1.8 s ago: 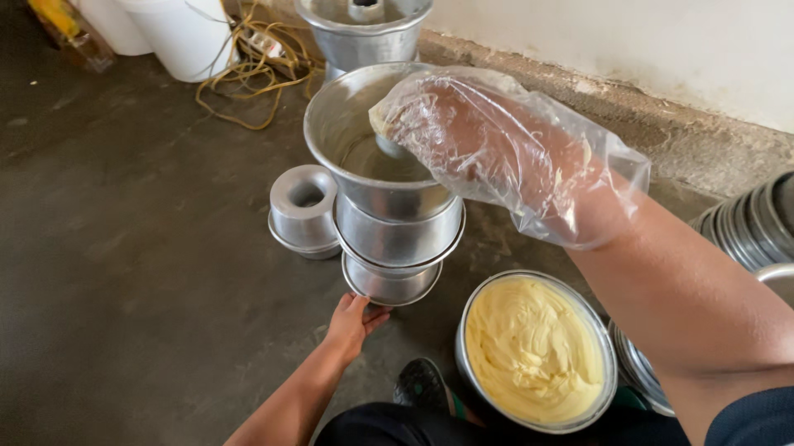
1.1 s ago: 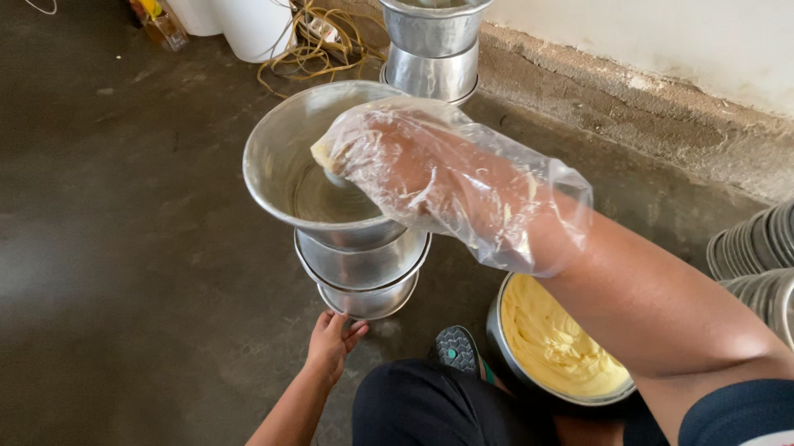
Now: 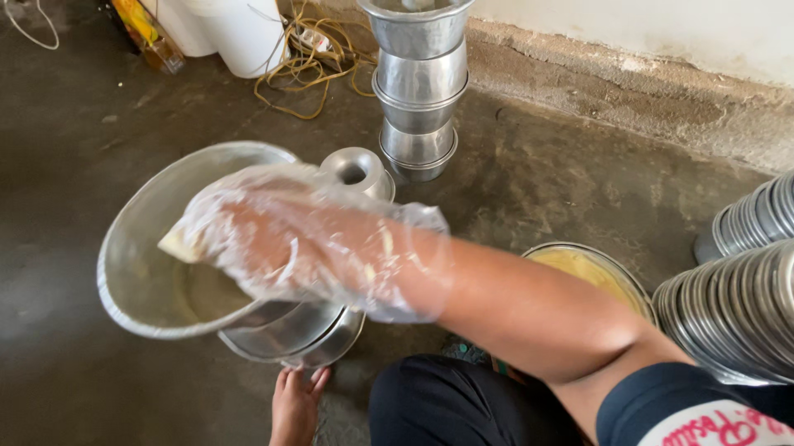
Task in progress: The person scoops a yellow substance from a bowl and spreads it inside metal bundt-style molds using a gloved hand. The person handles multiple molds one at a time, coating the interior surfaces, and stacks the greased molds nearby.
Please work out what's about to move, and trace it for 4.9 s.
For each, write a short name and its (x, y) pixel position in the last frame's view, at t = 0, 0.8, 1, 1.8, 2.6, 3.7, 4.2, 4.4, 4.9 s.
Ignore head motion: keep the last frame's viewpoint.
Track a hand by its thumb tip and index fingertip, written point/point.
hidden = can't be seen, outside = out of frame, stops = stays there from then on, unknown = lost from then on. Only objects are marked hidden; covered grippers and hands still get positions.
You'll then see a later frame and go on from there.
tall stack of metal bundt molds: (248, 285) (151, 366) (152, 368) (195, 334) hidden hidden hidden hidden hidden
single metal bundt mold: hidden hidden hidden outside outside outside outside outside (577, 175)
left hand: (296, 369)/(299, 364) (273, 408)/(271, 401) (280, 411)/(279, 404) (341, 364)/(345, 353) (552, 230)/(567, 215) (703, 251)/(691, 245) (705, 252)/(692, 233) (718, 244)/(698, 234) (505, 210)/(493, 194)
right hand: (265, 277)/(237, 218) (144, 367)/(104, 341) (156, 366)/(118, 346) (364, 268)/(340, 248) (644, 246)/(608, 233) outside outside outside outside/(788, 226)

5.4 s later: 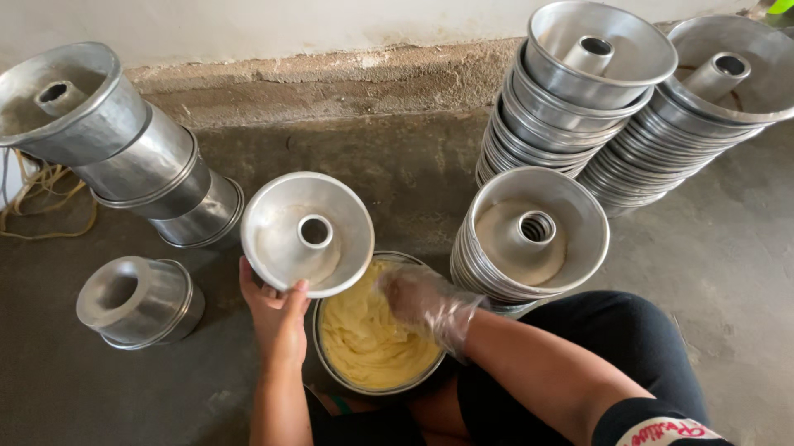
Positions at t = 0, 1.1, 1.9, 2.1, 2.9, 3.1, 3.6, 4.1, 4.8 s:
single metal bundt mold: (308, 234) (329, 275) (353, 274) (329, 279) (319, 285) (333, 281) (332, 294) (321, 279) (330, 275)
left hand: (305, 284)/(244, 258) (284, 308)/(305, 292) (342, 312)/(333, 294) (284, 303)/(307, 288) (307, 313)/(312, 304) (325, 311)/(325, 302) (317, 316)/(325, 303) (292, 323)/(305, 285) (336, 319)/(325, 279)
right hand: (379, 284)/(365, 287) (361, 338)/(346, 326) (380, 322)/(357, 311) (370, 348)/(346, 340) (367, 350)/(342, 343) (363, 330)/(339, 320) (367, 332)/(341, 325) (379, 311)/(351, 305) (389, 289)/(362, 288)

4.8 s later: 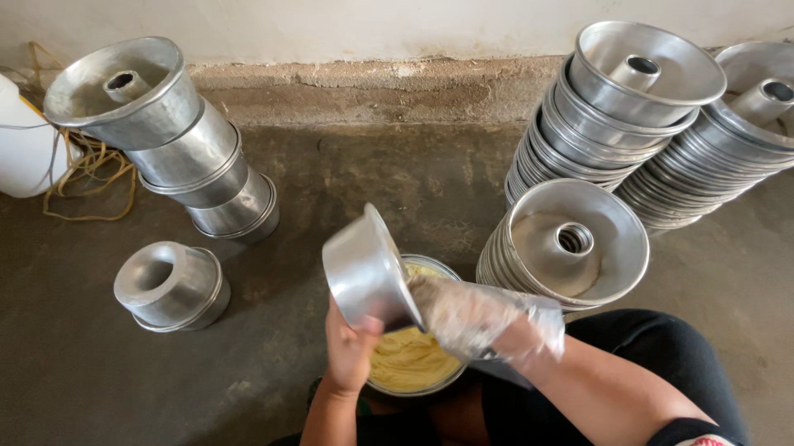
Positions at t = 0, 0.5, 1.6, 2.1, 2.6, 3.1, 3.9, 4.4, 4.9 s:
single metal bundt mold: (371, 273) (374, 278) (398, 253) (447, 229) (458, 243) (424, 252) (374, 273) (385, 270) (386, 272)
left hand: (371, 317)/(358, 278) (353, 293)/(367, 286) (388, 274)/(386, 254) (424, 241)/(430, 225) (489, 304)/(463, 255) (447, 293)/(427, 259) (373, 283)/(379, 270) (384, 284)/(385, 267) (386, 288)/(390, 271)
right hand: (421, 292)/(395, 289) (406, 336)/(384, 324) (414, 297)/(392, 285) (487, 264)/(466, 244) (487, 291)/(466, 273) (458, 294)/(440, 282) (416, 302)/(396, 284) (434, 291)/(416, 280) (434, 294)/(418, 281)

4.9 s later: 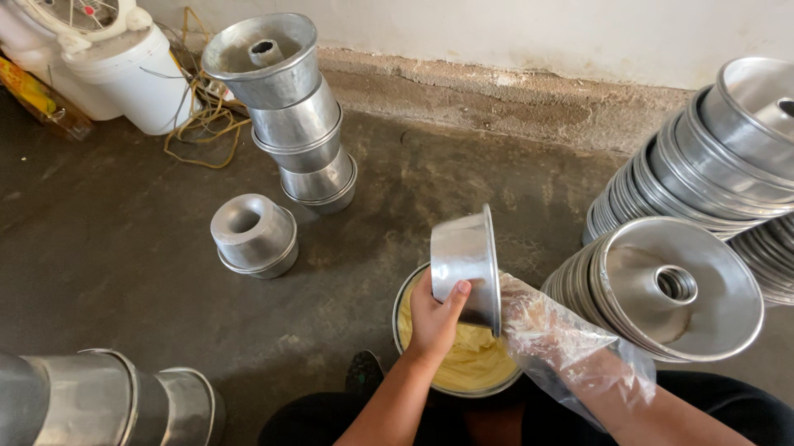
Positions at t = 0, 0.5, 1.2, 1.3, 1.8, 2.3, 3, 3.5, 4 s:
single metal bundt mold: (466, 268) (469, 266) (463, 265) (468, 267) (483, 264) (485, 260) (465, 268) (484, 279) (496, 282)
left hand: (466, 282)/(469, 269) (465, 283)/(467, 267) (472, 287)/(469, 262) (469, 282)/(467, 265) (487, 302)/(486, 268) (490, 308)/(484, 271) (450, 276)/(460, 271) (485, 287)/(488, 276) (459, 264)/(478, 268)
right hand: (497, 304)/(482, 288) (491, 313)/(472, 293) (515, 284)/(490, 271) (513, 291)/(487, 277) (506, 296)/(481, 285) (503, 301)/(478, 292) (497, 319)/(464, 312) (505, 289)/(488, 278) (485, 271)/(471, 260)

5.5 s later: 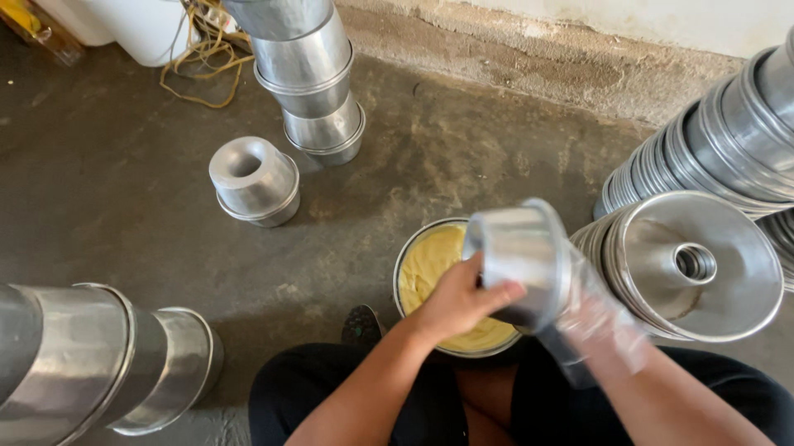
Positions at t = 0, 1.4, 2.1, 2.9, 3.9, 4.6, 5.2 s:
single metal bundt mold: (520, 265) (498, 263) (502, 252) (521, 249) (491, 249) (511, 250) (497, 253)
left hand: (517, 291)/(515, 264) (477, 235)/(493, 251) (498, 259)/(509, 250) (519, 289)/(515, 252) (479, 249)/(492, 245) (506, 292)/(504, 264) (491, 260)/(495, 244)
right hand: (534, 248)/(509, 238) (496, 277)/(489, 260) (504, 241)/(491, 237) (523, 227)/(500, 225) (493, 246)/(486, 230) (515, 235)/(500, 232) (502, 230)/(487, 228)

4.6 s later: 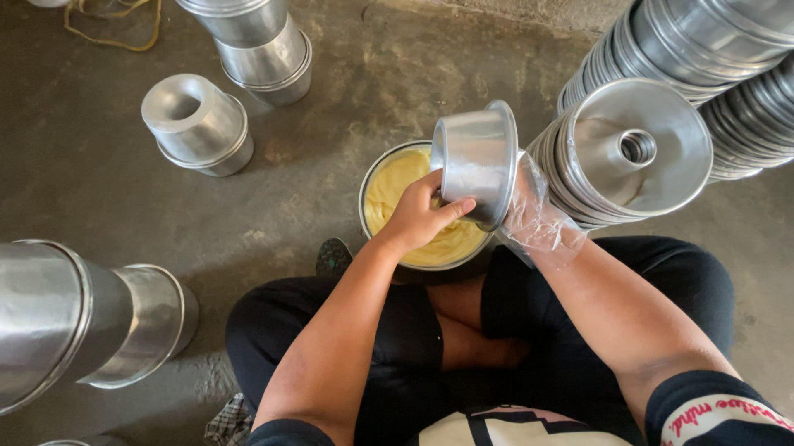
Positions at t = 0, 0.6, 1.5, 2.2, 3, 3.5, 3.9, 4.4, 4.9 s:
single metal bundt mold: (476, 164) (462, 169) (436, 176) (471, 173) (415, 171) (403, 161) (419, 147) (436, 164) (434, 178)
left hand: (473, 205)/(470, 180) (457, 174)/(460, 163) (415, 158)/(436, 162) (476, 212)/(472, 185) (377, 160)/(400, 156) (375, 163)/(390, 159) (419, 181)/(417, 169) (427, 177)/(437, 176) (398, 156)/(423, 161)
right hand: (479, 153)/(465, 153) (467, 148)/(451, 149) (447, 169)/(430, 168) (476, 162)/(459, 152) (450, 171)/(434, 168) (434, 185)/(415, 185) (490, 133)/(456, 138) (450, 163)/(434, 151) (449, 177)/(437, 156)

